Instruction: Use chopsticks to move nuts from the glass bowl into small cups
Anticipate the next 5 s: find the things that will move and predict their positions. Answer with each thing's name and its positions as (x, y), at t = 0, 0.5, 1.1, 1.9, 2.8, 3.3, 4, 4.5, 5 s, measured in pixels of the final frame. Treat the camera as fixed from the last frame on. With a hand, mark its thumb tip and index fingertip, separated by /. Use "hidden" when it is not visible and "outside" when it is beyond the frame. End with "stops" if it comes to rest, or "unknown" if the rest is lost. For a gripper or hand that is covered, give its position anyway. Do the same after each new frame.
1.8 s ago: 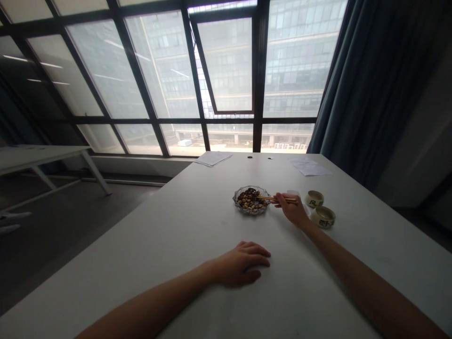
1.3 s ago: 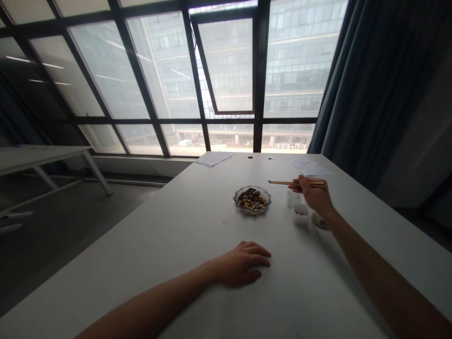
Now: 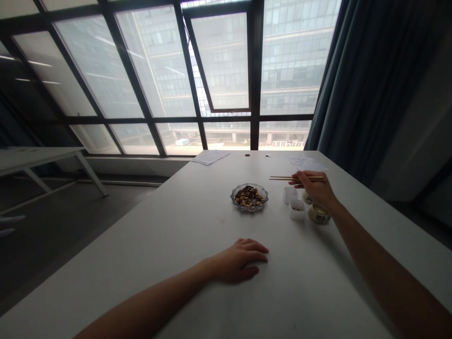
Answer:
pair of wooden chopsticks: (297, 179) (274, 196) (272, 198) (273, 197) (329, 175) (330, 183) (323, 176) (295, 173) (261, 189)
right hand: (295, 171)/(292, 178) (271, 192)/(268, 197) (268, 194)/(266, 200) (270, 192)/(269, 198) (324, 165)/(322, 173) (322, 173)/(323, 180) (315, 165)/(315, 174) (291, 163)/(288, 172) (254, 185)/(257, 192)

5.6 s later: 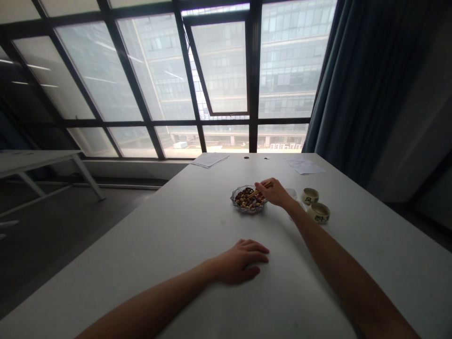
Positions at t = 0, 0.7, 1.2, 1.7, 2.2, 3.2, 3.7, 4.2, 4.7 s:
pair of wooden chopsticks: (261, 190) (261, 191) (276, 180) (336, 176) (327, 165) (260, 194) stops
right hand: (251, 185)/(255, 192) (255, 182)/(259, 192) (271, 169)/(274, 178) (334, 163)/(335, 169) (323, 154)/(323, 162) (253, 186)/(259, 198) (257, 183)/(259, 196) stops

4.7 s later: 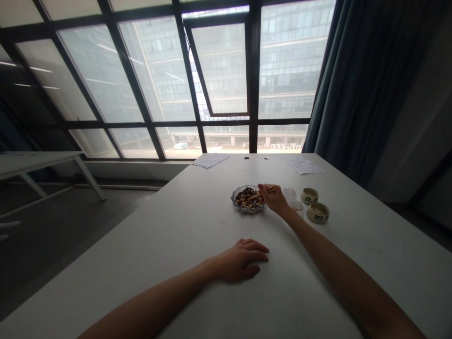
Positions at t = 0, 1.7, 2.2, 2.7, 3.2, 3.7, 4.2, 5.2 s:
pair of wooden chopsticks: (261, 194) hidden (284, 175) (340, 182) (333, 176) (277, 181) (264, 193) (268, 192)

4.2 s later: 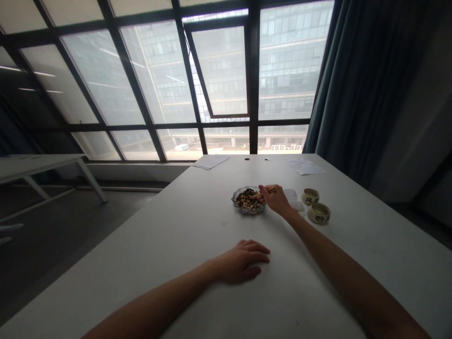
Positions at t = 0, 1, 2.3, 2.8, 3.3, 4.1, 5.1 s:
pair of wooden chopsticks: (264, 194) (269, 192) (311, 178) (308, 170) (290, 175) (270, 193) (314, 186)
right hand: (257, 186)/(259, 196) (263, 181)/(264, 193) (308, 163)/(311, 171) (307, 157)/(305, 168) (287, 163)/(286, 173) (263, 186)/(269, 196) (302, 173)/(310, 179)

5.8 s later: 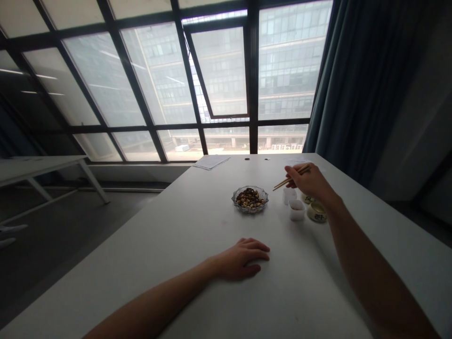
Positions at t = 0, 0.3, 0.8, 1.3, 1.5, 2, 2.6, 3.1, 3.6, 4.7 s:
pair of wooden chopsticks: (292, 178) (285, 181) (275, 186) (276, 188) (274, 190) (275, 189) (327, 173) (308, 174) (289, 174) (273, 190)
right hand: (282, 168)/(285, 177) (276, 171)/(280, 181) (268, 179)/(271, 188) (269, 180)/(272, 188) (266, 182)/(270, 190) (269, 179)/(272, 188) (321, 162)/(322, 171) unknown

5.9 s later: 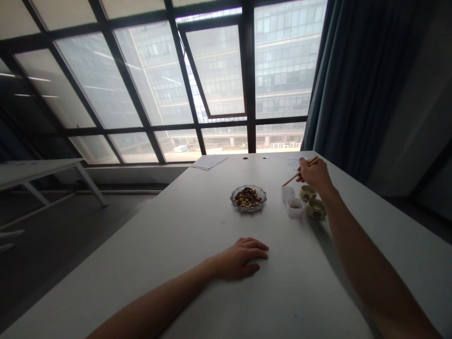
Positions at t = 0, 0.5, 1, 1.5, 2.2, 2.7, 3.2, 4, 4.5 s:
pair of wooden chopsticks: (300, 172) (278, 180) (269, 189) (272, 185) (314, 178) (310, 183) (309, 181) (269, 188) (267, 191)
right hand: (296, 158)/(297, 170) (272, 168)/(275, 180) (263, 183)/(268, 192) (265, 177)/(270, 186) (304, 165)/(310, 173) (297, 172)/(306, 179) (297, 169)/(305, 176) (262, 182)/(268, 191) (260, 184)/(265, 194)

